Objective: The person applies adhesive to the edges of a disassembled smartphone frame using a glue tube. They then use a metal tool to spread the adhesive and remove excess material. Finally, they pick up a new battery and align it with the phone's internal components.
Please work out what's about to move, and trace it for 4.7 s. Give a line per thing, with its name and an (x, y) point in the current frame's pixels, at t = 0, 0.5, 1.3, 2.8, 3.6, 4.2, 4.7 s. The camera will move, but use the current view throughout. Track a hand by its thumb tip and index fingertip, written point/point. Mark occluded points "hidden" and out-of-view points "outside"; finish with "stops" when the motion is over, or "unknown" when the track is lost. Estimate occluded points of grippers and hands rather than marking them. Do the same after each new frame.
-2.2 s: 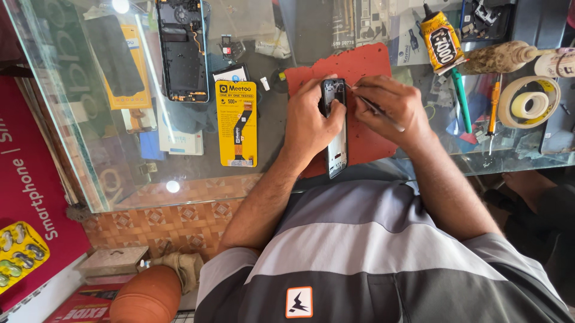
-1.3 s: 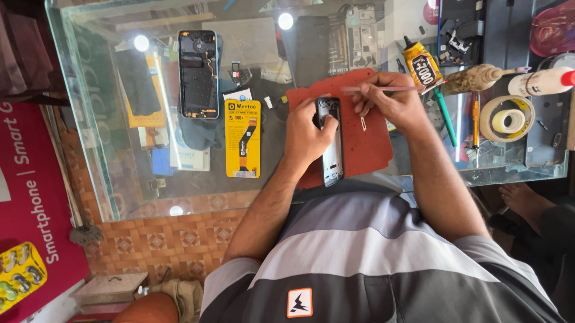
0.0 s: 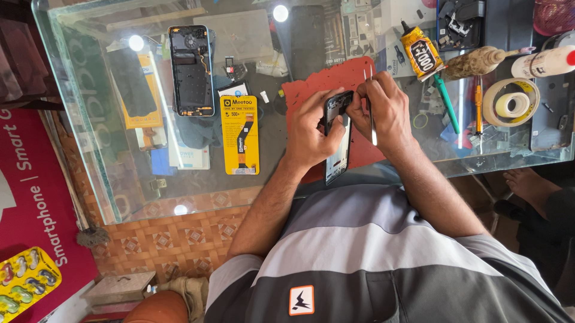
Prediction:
black and silver smartphone frame: (339, 137) (335, 137) (336, 133) (327, 130) stops
metal tweezers: (371, 106) (394, 104) (393, 101) (391, 125) stops
yellow T-7000 glue tube: (421, 53) (421, 53) (421, 53) (383, 86) (383, 106) (384, 100) (370, 110)
left hand: (339, 119)/(342, 90) (334, 116)/(336, 90) (335, 115)/(336, 87) (320, 104)/(318, 84) stops
right hand: (356, 98)/(361, 94) (377, 93)/(376, 100) (368, 91)/(372, 95) (387, 84)/(395, 71) (401, 90)/(387, 82) (391, 96)/(395, 86) (383, 102)/(377, 87)

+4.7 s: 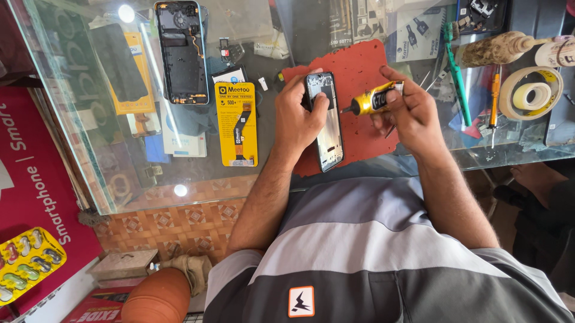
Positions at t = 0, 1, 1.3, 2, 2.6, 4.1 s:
yellow T-7000 glue tube: (375, 100) (383, 95) (393, 88) (371, 95) (348, 88) (349, 96)
left hand: (319, 94)/(322, 71) (320, 94)/(320, 72) (318, 93)/(317, 71) (318, 93)/(315, 71) (311, 81)/(315, 61) (312, 81)/(316, 61)
right hand: (390, 92)/(383, 75) (391, 88)/(391, 76) (402, 87)/(399, 86) (368, 98)/(372, 81) (352, 95)/(356, 80) (356, 105)/(358, 88)

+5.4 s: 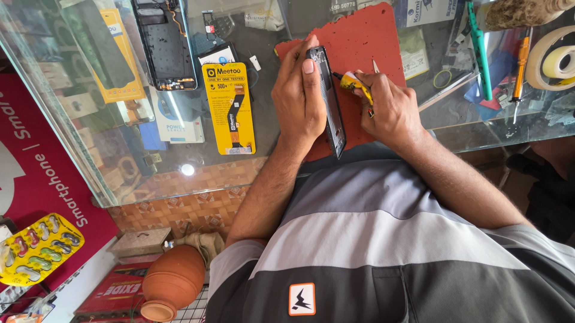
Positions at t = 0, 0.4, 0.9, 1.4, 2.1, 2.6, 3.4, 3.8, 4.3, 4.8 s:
black and silver smartphone frame: (327, 101) (327, 101) (327, 101) (327, 100) (327, 101) (327, 100) (326, 100) (326, 100) (319, 102) (310, 86)
yellow T-7000 glue tube: (357, 87) (357, 91) (359, 98) (361, 107) (363, 115) (365, 122) (368, 131) (369, 133) (408, 101) (359, 109)
left hand: (307, 64)/(314, 38) (307, 63)/(314, 39) (308, 62)/(314, 38) (308, 62)/(314, 36) (307, 62)/(313, 37) (308, 62)/(314, 37) (308, 62)/(312, 37) (308, 61)/(314, 37) (318, 89)/(288, 42) (301, 64)/(283, 27)
right hand: (370, 102)/(365, 77) (370, 104)/(366, 82) (372, 111)/(367, 89) (373, 115)/(367, 95) (378, 123)/(372, 107) (381, 131)/(373, 113) (383, 137)/(373, 122) (385, 139)/(374, 125) (405, 103)/(407, 82) (361, 108)/(360, 97)

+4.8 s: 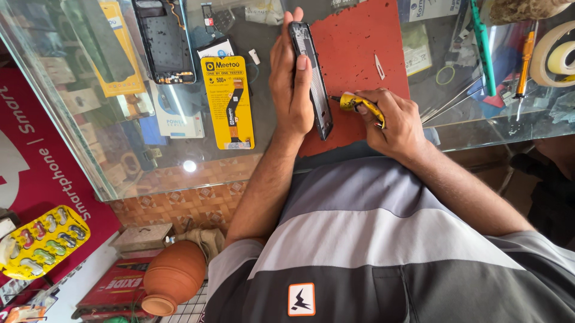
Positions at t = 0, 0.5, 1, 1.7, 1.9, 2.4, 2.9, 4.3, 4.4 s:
black and silver smartphone frame: (312, 83) (313, 83) (313, 82) (314, 83) (314, 82) (315, 82) (314, 83) (316, 112) (317, 112)
yellow T-7000 glue tube: (361, 106) (359, 106) (361, 113) (363, 122) (363, 123) (365, 126) (374, 128) (367, 96) (367, 96)
left hand: (304, 60)/(286, 22) (306, 61)/(288, 23) (306, 61)/(288, 23) (306, 61)/(290, 23) (306, 60)/(290, 22) (307, 60)/(291, 22) (309, 59)/(287, 23) (325, 137)/(313, 127) (325, 137)/(314, 129)
right hand: (363, 105)/(363, 94) (360, 105)/(359, 95) (362, 113)/(359, 103) (367, 122)/(362, 111) (370, 125)/(363, 112) (374, 131)/(363, 115) (373, 126)/(370, 118) (369, 96)/(370, 84) (368, 96)/(370, 84)

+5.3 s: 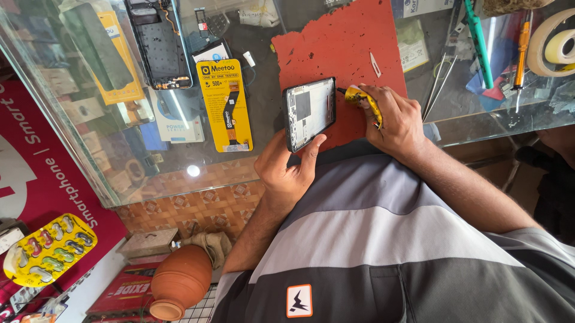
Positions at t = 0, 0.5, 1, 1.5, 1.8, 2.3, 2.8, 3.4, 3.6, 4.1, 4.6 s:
black and silver smartphone frame: (311, 111) (310, 111) (310, 111) (310, 112) (311, 112) (310, 111) (288, 96) (305, 121) (309, 114) (311, 92) (321, 95)
yellow T-7000 glue tube: (363, 100) (364, 107) (365, 112) (365, 118) (365, 121) (366, 127) (401, 110) (429, 87) (440, 77) (407, 78) (357, 54)
left hand: (321, 137)/(310, 129) (320, 136)/(309, 128) (320, 136)/(307, 128) (320, 136)/(307, 128) (320, 137)/(309, 128) (320, 138)/(309, 129) (290, 122)/(238, 92) (223, 111)/(281, 100) (234, 100)/(282, 102) (274, 101)/(293, 103) (318, 102)/(305, 62)
right hand: (366, 101)/(364, 88) (367, 108)/(363, 93) (368, 114)/(364, 99) (367, 119)/(362, 105) (366, 123)/(362, 107) (368, 129)/(362, 114) (399, 107)/(391, 101) (429, 84)/(410, 85) (443, 74)/(423, 74) (406, 75)/(389, 71) (353, 54)/(355, 43)

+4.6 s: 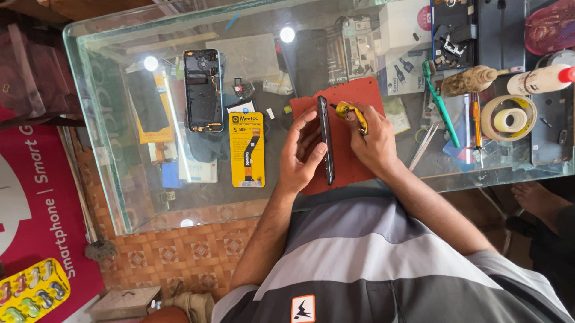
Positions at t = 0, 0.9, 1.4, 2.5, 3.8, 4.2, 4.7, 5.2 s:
yellow T-7000 glue tube: (352, 114) (350, 110) (350, 111) (352, 123) (356, 139) (357, 144) (358, 150) (358, 157)
right hand: (350, 114)/(351, 106) (353, 115)/(350, 100) (353, 116)/(350, 102) (362, 134)/(354, 113) (363, 148)/(356, 130) (364, 152)/(355, 135) (365, 159)/(355, 140) (369, 168)/(356, 147)

